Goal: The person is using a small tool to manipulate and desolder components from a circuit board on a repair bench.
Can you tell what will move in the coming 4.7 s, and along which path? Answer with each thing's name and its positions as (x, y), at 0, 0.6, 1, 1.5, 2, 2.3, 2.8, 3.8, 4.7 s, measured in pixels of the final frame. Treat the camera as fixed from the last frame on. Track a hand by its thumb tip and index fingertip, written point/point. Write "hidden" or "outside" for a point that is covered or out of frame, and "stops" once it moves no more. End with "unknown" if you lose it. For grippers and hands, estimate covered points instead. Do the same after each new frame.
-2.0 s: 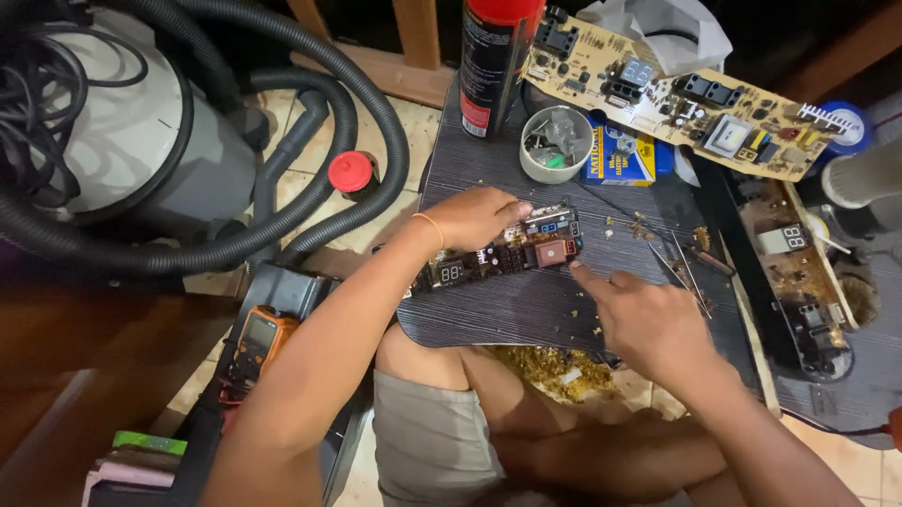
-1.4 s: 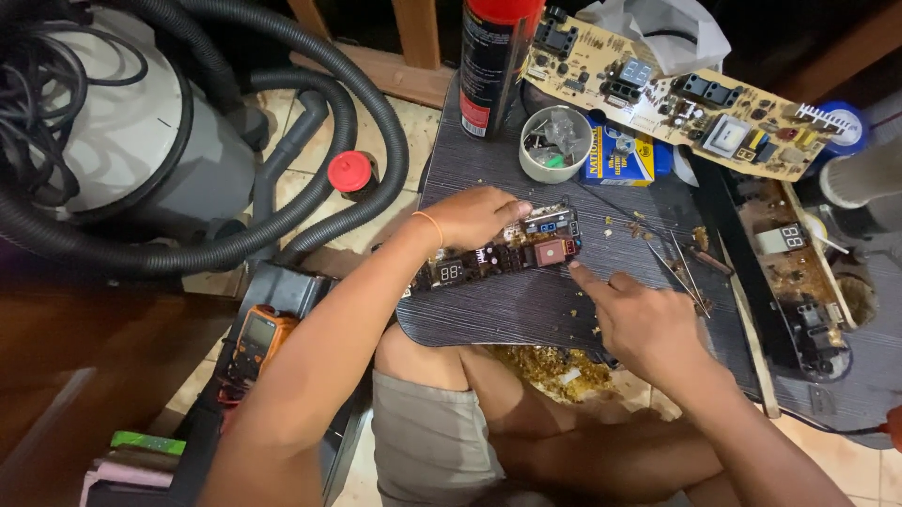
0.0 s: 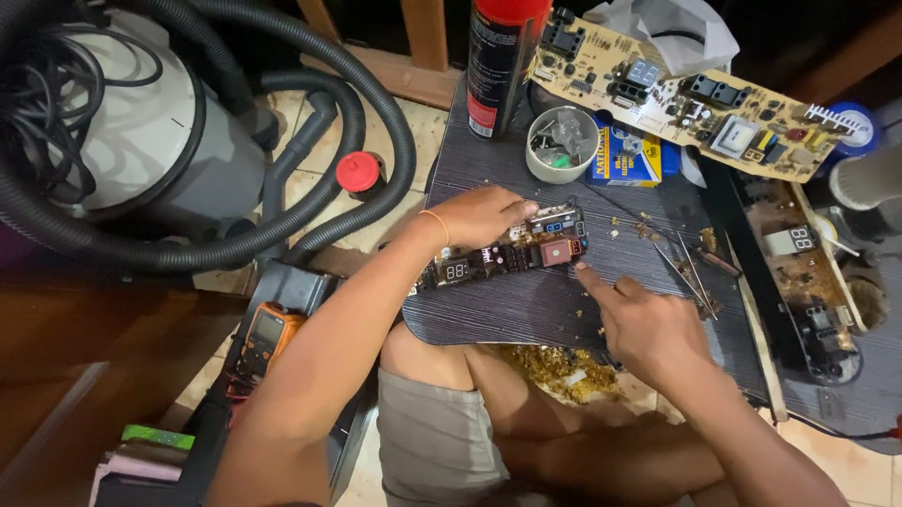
small thin metal screwdriver: (576, 263) (575, 263) (574, 263) (576, 262) (576, 261) (580, 265) (588, 274) (609, 282) hidden
left hand: (529, 205)/(511, 234) (528, 202)/(521, 226) (529, 201)/(523, 218) (529, 202)/(522, 222) (531, 203)/(523, 222) (533, 210)/(521, 218) (541, 218)/(525, 235) (529, 215)/(516, 232) (531, 212)/(518, 221)
right hand: (611, 305)/(584, 270) (609, 306)/(585, 274) (609, 304)/(582, 271) (610, 305)/(584, 274) (612, 299)/(586, 269) (606, 275)/(592, 267) (643, 288)/(605, 268) (645, 288)/(619, 273) (555, 282)/(552, 294)

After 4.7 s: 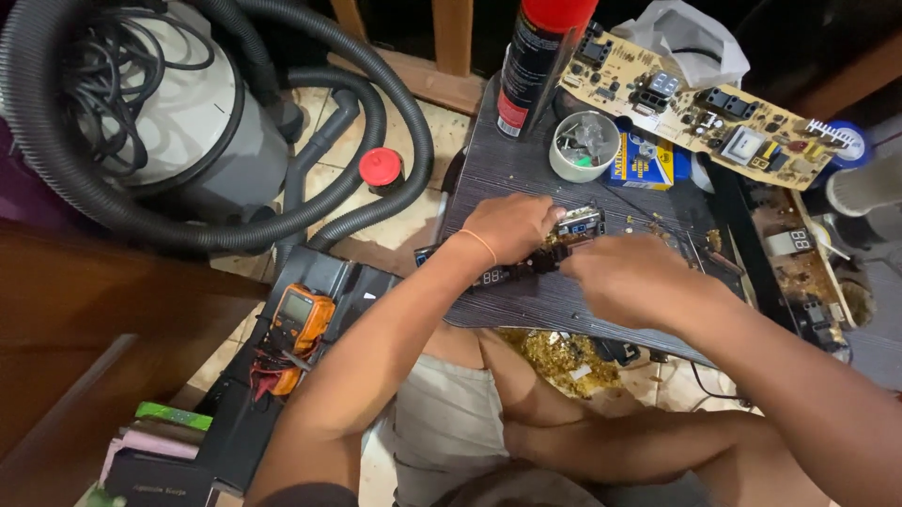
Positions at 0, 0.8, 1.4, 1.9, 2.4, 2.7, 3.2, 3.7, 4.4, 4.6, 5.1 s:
right hand: (583, 270)/(577, 283) (597, 292)/(583, 297) (591, 304)/(569, 285) (591, 313)/(569, 285) (591, 310)/(568, 286) (590, 314)/(567, 285) (589, 315)/(566, 284) (593, 271)/(582, 273) stops

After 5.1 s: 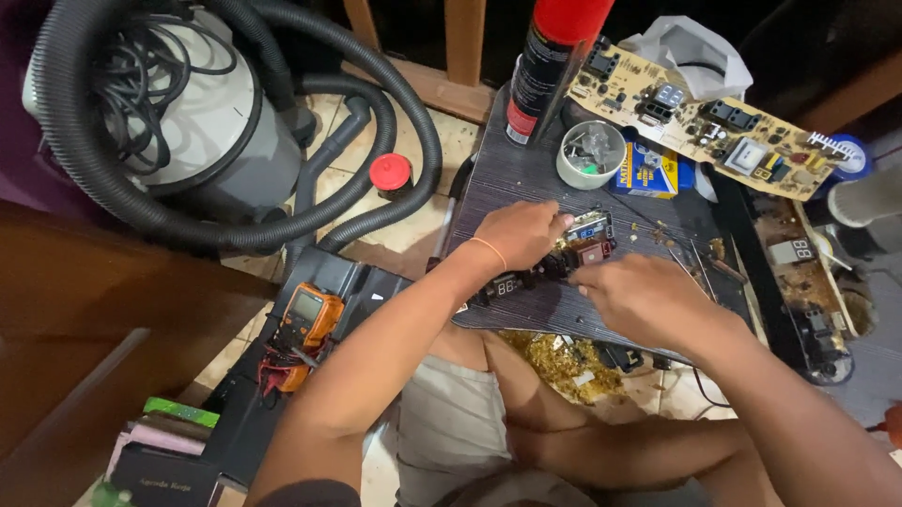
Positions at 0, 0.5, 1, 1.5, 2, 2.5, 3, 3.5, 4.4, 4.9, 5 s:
small thin metal screwdriver: (567, 280) (579, 283) (591, 285) (591, 279) (584, 276) (587, 276) (593, 275) (579, 288) (570, 282) stops
left hand: (564, 213)/(549, 226) (569, 210)/(555, 222) (547, 254)/(538, 242) (546, 265)/(527, 239) (539, 291)/(530, 230) (542, 293)/(531, 230) (535, 316)/(508, 242) (538, 310)/(514, 238) (540, 239)/(519, 224) (526, 230)/(518, 218) (527, 228)/(518, 218)
right hand: (599, 285)/(577, 282) (599, 285)/(607, 301) (612, 295)/(599, 294) (609, 279)/(596, 281) (605, 271)/(592, 277) (604, 278)/(596, 284) (613, 274)/(593, 274) (596, 283)/(581, 284) (599, 295)/(587, 300) (601, 298)/(581, 289) (599, 297)/(581, 286)

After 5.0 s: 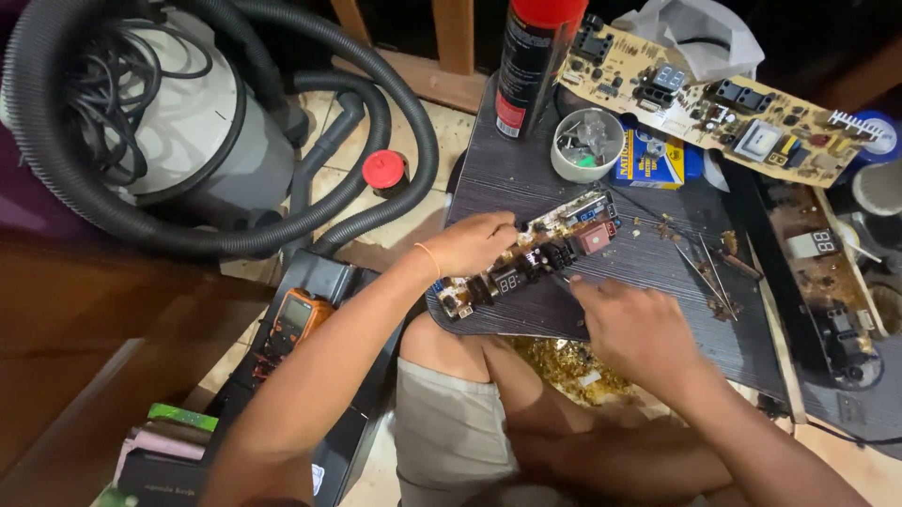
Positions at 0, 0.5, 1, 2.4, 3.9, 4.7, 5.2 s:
narrow circuit board with digit display and reddish transformer: (526, 258) (524, 257) (523, 254) (523, 254) (532, 265) (541, 269) (539, 271)
small thin metal screwdriver: (565, 277) (565, 280) (564, 279) (563, 280) (579, 280) (593, 286) (613, 286)
left hand: (518, 227)/(512, 215) (515, 224)/(516, 220) (517, 221)/(513, 216) (514, 218)/(515, 215) (521, 239)/(512, 241) (529, 247)/(517, 252) (528, 248)/(514, 252)
right hand: (596, 297)/(578, 285) (596, 304)/(576, 286) (594, 307)/(576, 291) (594, 312)/(576, 290) (599, 280)/(583, 283) (609, 291)/(652, 313) (646, 288)/(628, 287)

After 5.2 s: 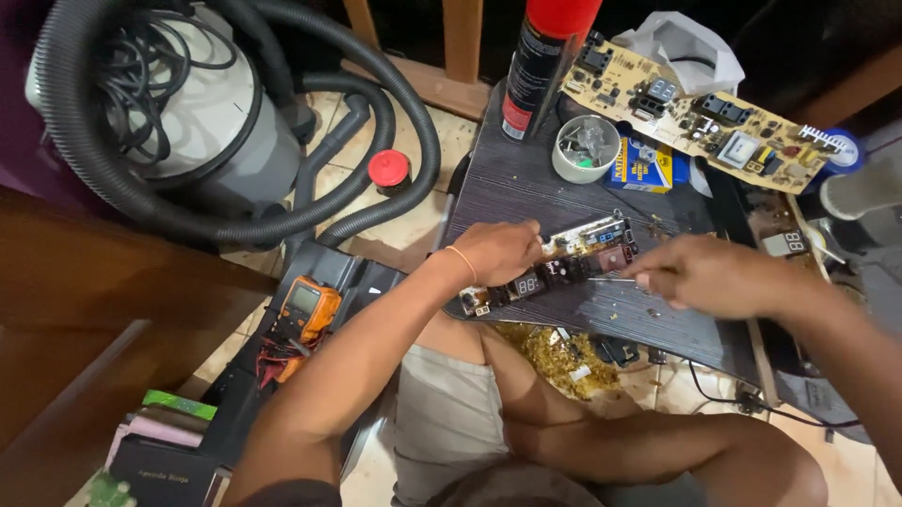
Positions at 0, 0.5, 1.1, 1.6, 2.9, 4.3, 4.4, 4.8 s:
small thin metal screwdriver: (616, 279) (571, 288) hidden hidden (564, 295) stops
right hand: (648, 280)/(630, 281) (597, 285)/(581, 289) (584, 275)/(572, 292) (594, 303)/(585, 311) (598, 329)/(578, 311) (602, 344)/(575, 301) (603, 343)/(575, 300) (601, 326)/(580, 301)

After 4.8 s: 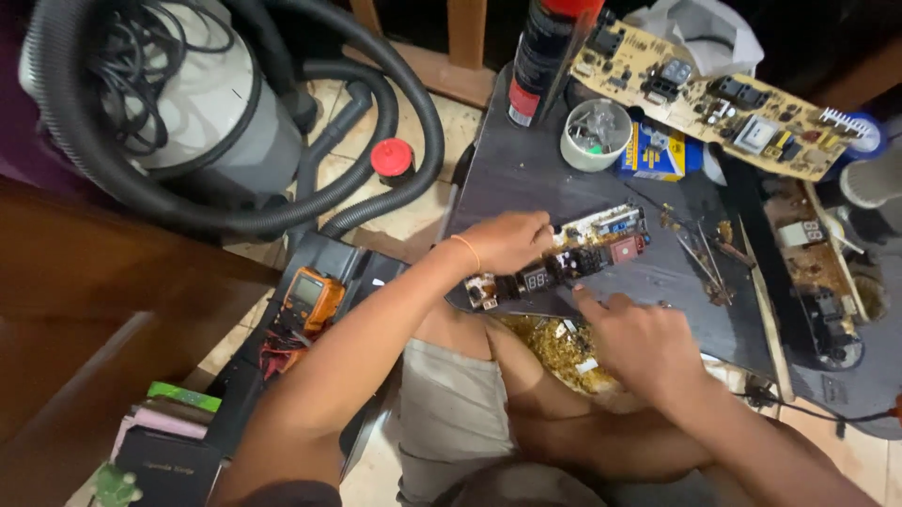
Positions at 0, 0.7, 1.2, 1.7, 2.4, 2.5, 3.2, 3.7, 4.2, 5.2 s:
narrow circuit board with digit display and reddish transformer: (555, 259) (552, 257) (552, 266) (555, 270) (557, 268) (556, 266) (534, 262) stops
small thin metal screwdriver: (571, 284) (569, 281) hidden hidden hidden (577, 291) (665, 280) (645, 276) (646, 276) hidden
left hand: (550, 229)/(536, 243) (542, 233)/(527, 242) (544, 240)/(529, 245) (547, 243)/(534, 249) (547, 244)/(537, 251) (543, 242)/(540, 246) (526, 234)/(511, 248) (573, 227)/(550, 236) (574, 228)/(552, 241) (576, 218)/(554, 240)
right hand: (609, 319)/(587, 293) (612, 284)/(587, 277) (628, 301)/(580, 288) (615, 300)/(587, 288) (626, 308)/(587, 301) (621, 311)/(587, 298) (709, 300)/(678, 282) (685, 294)/(658, 281) (686, 290)/(658, 281) (662, 266)/(655, 280)

